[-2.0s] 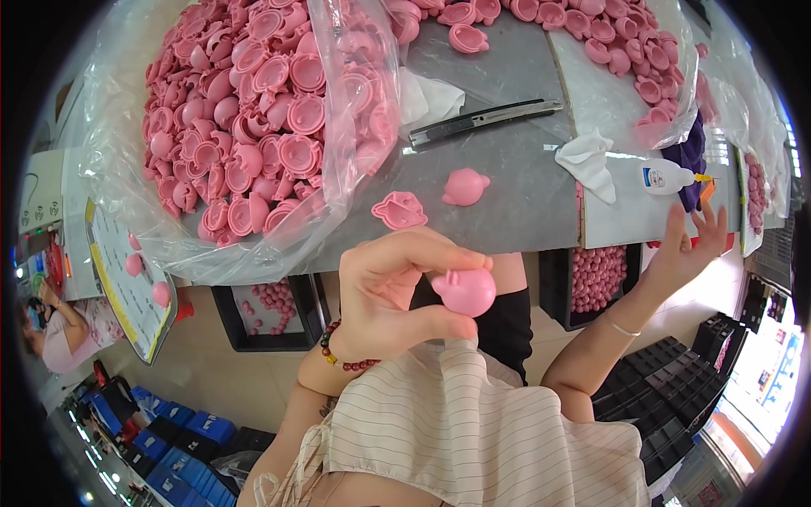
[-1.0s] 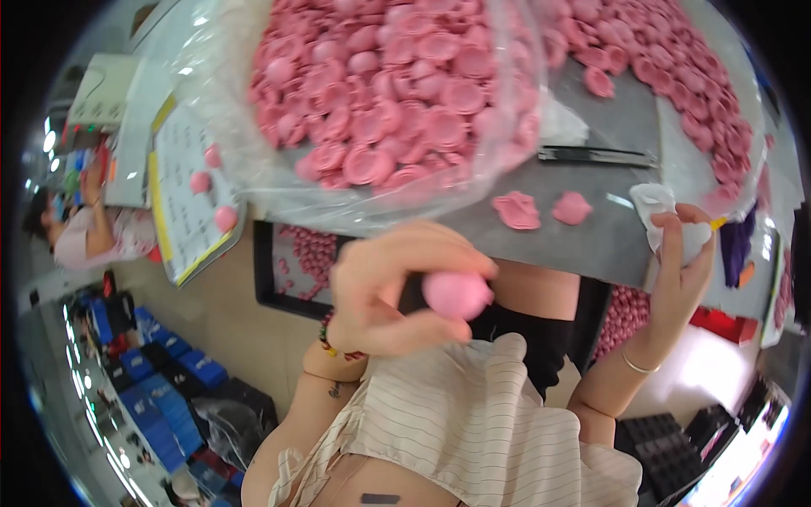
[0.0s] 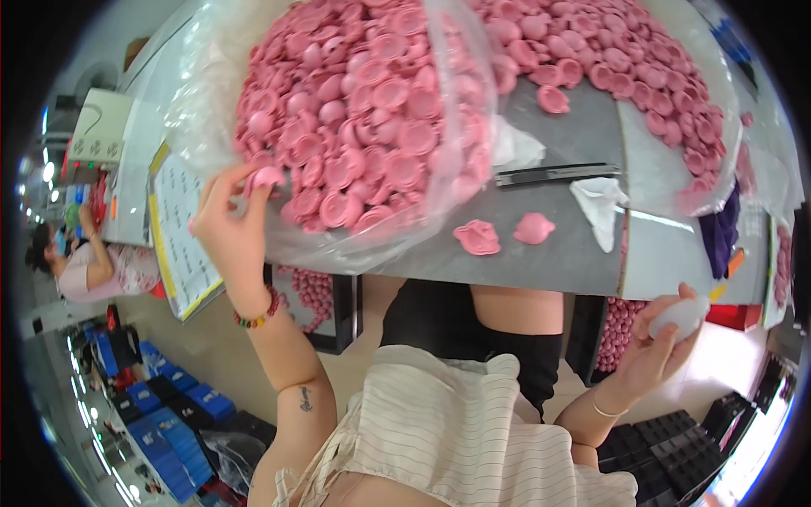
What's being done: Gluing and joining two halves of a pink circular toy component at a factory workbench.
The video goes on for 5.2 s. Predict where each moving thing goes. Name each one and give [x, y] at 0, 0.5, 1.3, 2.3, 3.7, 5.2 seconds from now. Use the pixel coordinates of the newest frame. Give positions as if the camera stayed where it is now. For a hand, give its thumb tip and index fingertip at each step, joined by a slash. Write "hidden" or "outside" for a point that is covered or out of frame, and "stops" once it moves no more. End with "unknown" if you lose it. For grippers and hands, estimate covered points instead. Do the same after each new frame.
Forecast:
glue bottle with yellow nozzle: [681, 317] [669, 320] [660, 335] [620, 373] [708, 249] [704, 245]
pink rimmed toy half: [265, 180] [321, 216] [546, 306] [555, 305] [528, 305] [537, 303]
pink domed toy half: [553, 99] [553, 99] [553, 99] [553, 99] [553, 99] [555, 308]
left hand: [268, 186]/[258, 169] [317, 210]/[324, 199] [546, 344]/[548, 266] [552, 333]/[546, 270] [494, 305]/[543, 261] [527, 328]/[537, 277]
right hand: [674, 326]/[682, 287] [673, 340]/[675, 282] [641, 369]/[663, 304] [616, 437]/[620, 326] [700, 249]/[726, 248] [556, 319]/[571, 283]

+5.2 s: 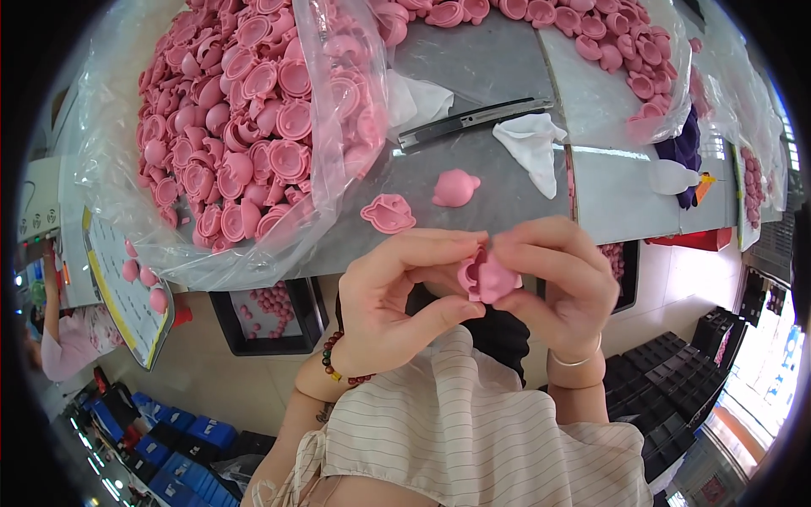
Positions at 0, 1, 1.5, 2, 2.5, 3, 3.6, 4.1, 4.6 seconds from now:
glue bottle with yellow nozzle: [673, 177] [673, 177] [676, 176] [643, 207] [641, 198] [635, 201] [565, 308] [630, 292] [593, 375]
pink rimmed toy half: [471, 276] [476, 284] [460, 317] [447, 323] [145, 305] stops
pink domed toy half: [497, 276] [485, 282] [461, 317] [446, 324] [145, 305] stops
pink rimmed toy half: hidden hidden hidden hidden hidden [203, 215] [431, 300] [484, 285] [490, 280]
left hand: [469, 305]/[466, 245] [495, 336]/[484, 255] [457, 350]/[476, 277] [422, 373]/[455, 299] [135, 281]/[132, 270] [189, 208]/[185, 190] [417, 332]/[425, 294] [473, 309]/[471, 262] [488, 311]/[472, 239]
right hand: [502, 288]/[510, 245] [532, 281]/[545, 283] [676, 185]/[697, 178] [640, 209]/[629, 160] [648, 196]/[624, 164] [640, 201]/[618, 165] [577, 328]/[531, 273] [608, 309]/[636, 238] [562, 444]/[571, 328]

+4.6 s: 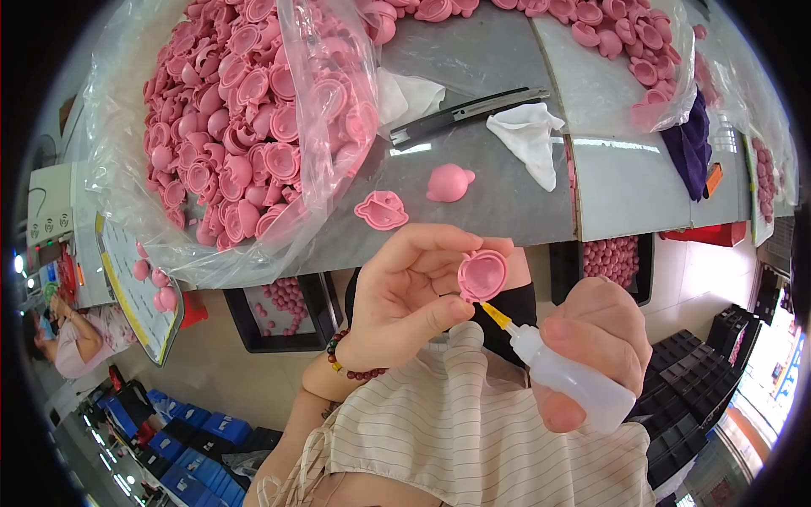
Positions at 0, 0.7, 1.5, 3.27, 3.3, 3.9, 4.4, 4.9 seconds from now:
glue bottle with yellow nozzle: [573, 379] [581, 355] [675, 278] [670, 163] [670, 163] [670, 163] [670, 163] [678, 156]
pink rimmed toy half: [482, 275] [479, 280] [457, 259] [410, 274] [414, 271] [450, 268] [424, 284] [414, 306]
pink domed toy half: hidden hidden hidden [506, 219] [508, 219] [471, 264] [440, 282] [424, 303]
left hand: [479, 307]/[464, 234] [474, 318]/[467, 243] [451, 294]/[448, 224] [405, 308]/[408, 224] [411, 308]/[412, 227] [456, 299]/[449, 241] [455, 330]/[440, 259] [409, 352]/[438, 254]
right hand: [550, 449]/[563, 326] [586, 431]/[574, 302] [678, 302]/[696, 238] [530, 224]/[530, 190] [527, 227]/[526, 193] [474, 277]/[480, 245] [600, 255]/[616, 247] [660, 159]/[682, 153]

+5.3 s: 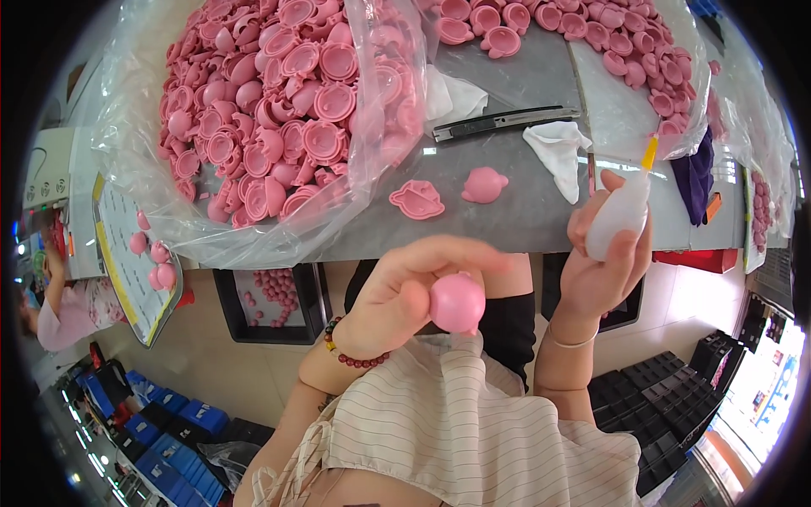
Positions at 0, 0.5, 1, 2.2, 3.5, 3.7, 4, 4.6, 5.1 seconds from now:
glue bottle with yellow nozzle: [620, 215] [617, 217] [613, 216] [622, 340] [611, 331] [607, 329] [679, 288] [679, 197] [679, 197]
pink rimmed toy half: [456, 303] [144, 288] hidden [151, 266] stops
pink domed toy half: [456, 303] [147, 285] hidden [151, 266] stops
pink rimmed toy half: hidden hidden hidden [504, 266] [504, 273] [501, 268] [490, 255] [479, 287] [488, 307]
left hand: [416, 300]/[475, 276] [147, 278]/[145, 261] [175, 220]/[165, 213] [495, 287]/[497, 225] [499, 308]/[497, 242] [493, 303]/[492, 245] [476, 279]/[482, 226] [446, 288]/[497, 231] [465, 325]/[500, 259]
right hand: [636, 237]/[611, 173] [645, 222]/[604, 176] [639, 227]/[599, 179] [622, 394]/[616, 302] [617, 386]/[595, 275] [615, 382]/[592, 274] [687, 300]/[694, 242] [664, 163]/[686, 155] [528, 70]/[527, 45]

